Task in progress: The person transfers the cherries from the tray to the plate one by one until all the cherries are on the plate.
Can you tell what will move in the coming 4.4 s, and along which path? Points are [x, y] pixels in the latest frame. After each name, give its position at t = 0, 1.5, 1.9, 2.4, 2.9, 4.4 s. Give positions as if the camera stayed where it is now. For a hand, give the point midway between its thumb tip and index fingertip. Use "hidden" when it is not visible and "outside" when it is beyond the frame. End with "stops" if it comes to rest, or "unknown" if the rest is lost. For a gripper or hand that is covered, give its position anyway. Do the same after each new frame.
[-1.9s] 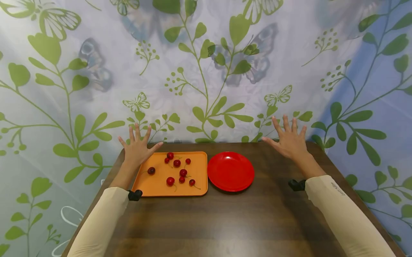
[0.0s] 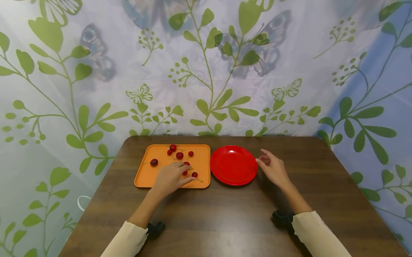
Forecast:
small dark red cherry: [194, 175] [195, 175] [194, 175] [196, 175] [199, 173] [213, 159]
left hand: [195, 174] [198, 177] [198, 178] [199, 177] [203, 175] [219, 162]
right hand: [262, 155] [257, 163] stops

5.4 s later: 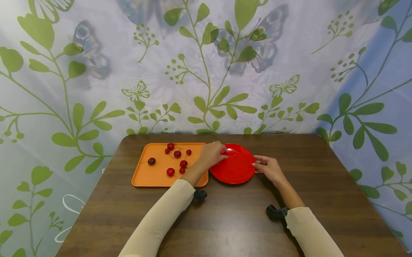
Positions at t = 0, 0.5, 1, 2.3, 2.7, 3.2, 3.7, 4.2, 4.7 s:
small dark red cherry: [223, 153] [230, 154] [235, 156] [238, 160] stops
left hand: [230, 156] [236, 157] [242, 159] [241, 156] [232, 155] [219, 159] [203, 160] [187, 163] [177, 165]

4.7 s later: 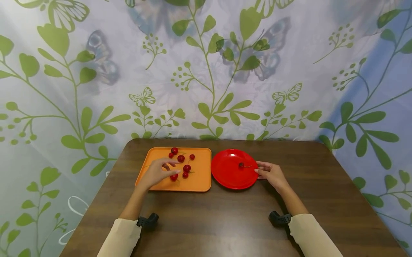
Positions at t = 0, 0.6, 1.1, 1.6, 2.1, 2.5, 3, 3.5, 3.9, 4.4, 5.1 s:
bright red cherry: [174, 176] [174, 176] [174, 175] [174, 176] [175, 173] [178, 171] [186, 167] [200, 168] [210, 167] [222, 166] [232, 167]
left hand: [181, 168] [177, 175] [178, 176] [177, 177] [178, 176] [181, 172] [189, 168] [203, 169] [214, 169] [226, 168] [237, 168]

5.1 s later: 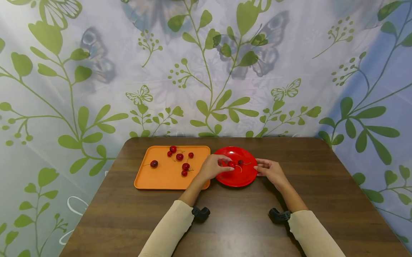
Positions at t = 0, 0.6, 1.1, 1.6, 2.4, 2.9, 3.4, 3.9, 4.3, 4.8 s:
bright red cherry: [231, 165] [237, 165] [239, 166] stops
left hand: [235, 166] [240, 167] [243, 166] [244, 167] [244, 166] [238, 164] [222, 167] [211, 167] [201, 165] [191, 163]

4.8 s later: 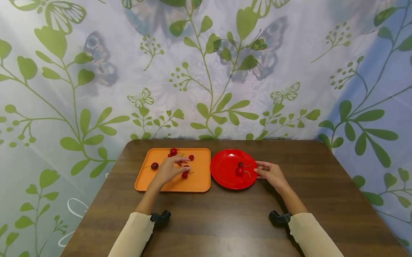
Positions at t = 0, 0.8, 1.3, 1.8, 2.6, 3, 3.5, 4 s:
large dark red cherry: [186, 168] [186, 168] [187, 168] [185, 168] [186, 164] [191, 163] [202, 166] [214, 167]
left hand: [192, 165] [190, 168] [190, 169] [190, 169] [191, 166] [196, 164] [208, 167] [220, 169]

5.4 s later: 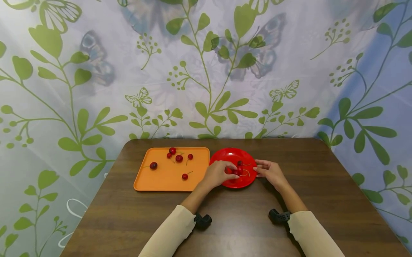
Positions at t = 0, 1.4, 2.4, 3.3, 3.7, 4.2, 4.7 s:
left hand: [241, 174] [243, 175] [235, 171] [211, 170] [200, 168] [190, 170] [188, 175]

